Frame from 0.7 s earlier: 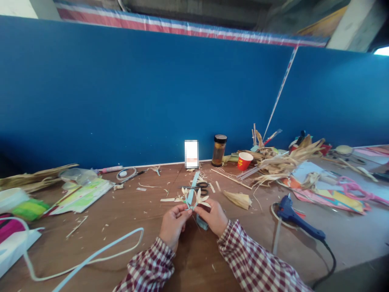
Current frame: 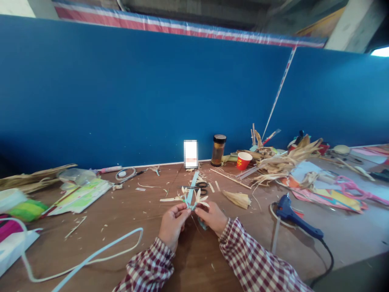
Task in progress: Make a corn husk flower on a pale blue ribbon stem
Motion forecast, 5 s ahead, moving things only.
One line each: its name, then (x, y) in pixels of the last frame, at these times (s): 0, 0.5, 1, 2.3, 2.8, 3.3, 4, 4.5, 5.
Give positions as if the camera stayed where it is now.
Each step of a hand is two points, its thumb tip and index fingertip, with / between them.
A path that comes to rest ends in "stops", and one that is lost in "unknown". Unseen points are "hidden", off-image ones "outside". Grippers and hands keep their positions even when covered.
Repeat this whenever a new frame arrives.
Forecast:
small corn husk petal cluster: (199, 199) (199, 199) (200, 199) (202, 200) (210, 198) (211, 202) stops
right hand: (194, 209)/(195, 210) (195, 211)/(196, 205) (194, 207)/(198, 211) (196, 207)/(197, 204) (211, 206)/(212, 206) (215, 211)/(215, 209) (226, 211)/(225, 213) (239, 234)/(237, 233) (303, 224)/(297, 214)

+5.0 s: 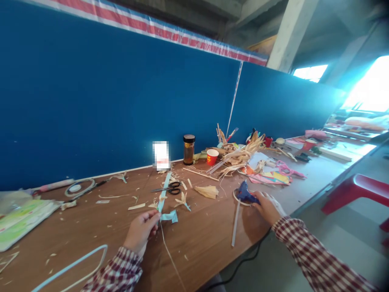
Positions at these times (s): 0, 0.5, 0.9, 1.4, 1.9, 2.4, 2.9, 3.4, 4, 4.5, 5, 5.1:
corn husk flower on a wire stem with pale blue ribbon: (160, 216) (162, 219) (163, 219) (162, 218) (162, 219) (163, 219) (163, 220) stops
blue hot glue gun: (247, 195) (248, 190) (252, 188) (263, 181) (271, 176) (269, 171) (236, 196) (201, 216) (191, 218) stops
thin roll of tape: (242, 197) (241, 191) (241, 187) (244, 182) (252, 179) (249, 191) stops
left hand: (163, 212)/(160, 214) (166, 217)/(161, 217) (167, 217)/(162, 216) (166, 215)/(162, 217) (166, 215)/(162, 217) (166, 215)/(162, 217) (165, 215)/(162, 218) (166, 216)/(162, 218) (165, 218)/(162, 218) stops
right hand: (255, 202)/(251, 195) (258, 196)/(252, 190) (262, 194)/(256, 187) (268, 187)/(265, 184) (276, 184)/(273, 180) (273, 179)/(274, 174) (239, 204)/(238, 204) (203, 225)/(206, 234) (194, 222)/(199, 236) (195, 222)/(193, 231) (194, 221)/(191, 234) (194, 220)/(191, 234)

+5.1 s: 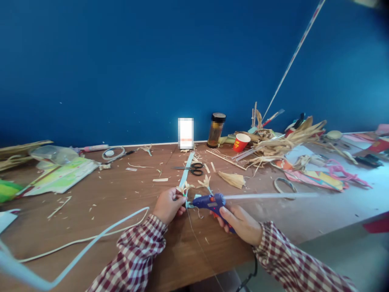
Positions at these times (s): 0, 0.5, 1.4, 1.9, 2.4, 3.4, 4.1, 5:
blue hot glue gun: (215, 204) (212, 204) (211, 204) (211, 204) (210, 202) (211, 203) (212, 202) (256, 200)
right hand: (219, 207)/(214, 219) (218, 208)/(216, 222) (216, 210)/(216, 220) (216, 208)/(216, 218) (214, 206)/(212, 214) (216, 208)/(216, 220) (216, 207)/(217, 220) (265, 211)/(261, 198)

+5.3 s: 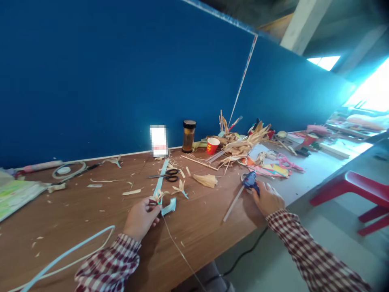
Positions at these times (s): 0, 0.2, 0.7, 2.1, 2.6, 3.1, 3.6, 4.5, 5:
small corn husk petal cluster: (181, 188) (181, 188) (181, 188) (165, 195) (165, 194) (166, 193) stops
right hand: (254, 189)/(255, 183) (255, 189)/(257, 185) (195, 192)/(195, 194) (166, 200)/(169, 198) (166, 200)/(170, 197) (168, 198)/(171, 196) stops

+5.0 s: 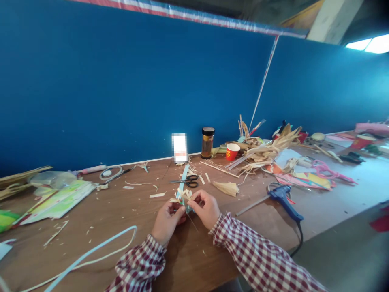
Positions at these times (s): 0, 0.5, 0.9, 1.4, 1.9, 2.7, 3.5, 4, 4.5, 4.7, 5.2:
left hand: (187, 207)/(182, 205) (189, 207)/(184, 204) (189, 207)/(183, 202) (185, 201)/(184, 203) (185, 201)/(185, 203) (184, 200)/(184, 203) (184, 202)/(182, 203) (181, 199)/(179, 199) (181, 200)/(179, 200) (181, 200)/(179, 201) (179, 198)/(182, 201)
right hand: (190, 201)/(192, 201) (189, 202)/(191, 202) (188, 202)/(190, 203) (188, 202)/(190, 203) (188, 202)/(190, 202) (188, 202)/(191, 202) (188, 202)/(188, 192) (198, 193)/(194, 197) (188, 207)/(185, 208) (187, 210)/(185, 211) (186, 208)/(187, 211)

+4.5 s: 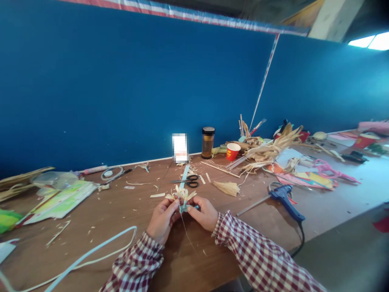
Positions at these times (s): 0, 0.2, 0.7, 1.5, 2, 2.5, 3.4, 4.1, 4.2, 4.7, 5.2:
corn husk flower on a wire stem with pale blue ribbon: (181, 205) (181, 205) (182, 205) (182, 205) (182, 205) (180, 204) (176, 216) stops
small corn husk petal cluster: (186, 195) (186, 196) (188, 194) (188, 194) (190, 195) (189, 193) (185, 207) (183, 207) (183, 207) (183, 206) hidden
long pale blue ribbon strip: (184, 178) (184, 178) (184, 178) (184, 178) (184, 178) (184, 178) (184, 178) (184, 178) (184, 178) (170, 188) (175, 186)
left hand: (181, 200)/(179, 200) (181, 200)/(179, 201) (179, 198)/(183, 201) (186, 210)/(181, 203) (184, 210)/(180, 202) (183, 208)/(178, 202) (172, 224)/(176, 221) (168, 235)/(178, 220) stops
right hand: (188, 207)/(185, 208) (187, 210)/(186, 211) (187, 208)/(187, 211) (187, 208)/(188, 211) (192, 213)/(191, 211) (205, 215)/(202, 209) (242, 224)/(235, 216) (192, 204)/(184, 202) (189, 196)/(181, 197) (178, 179)/(175, 178) (176, 215)/(176, 213)

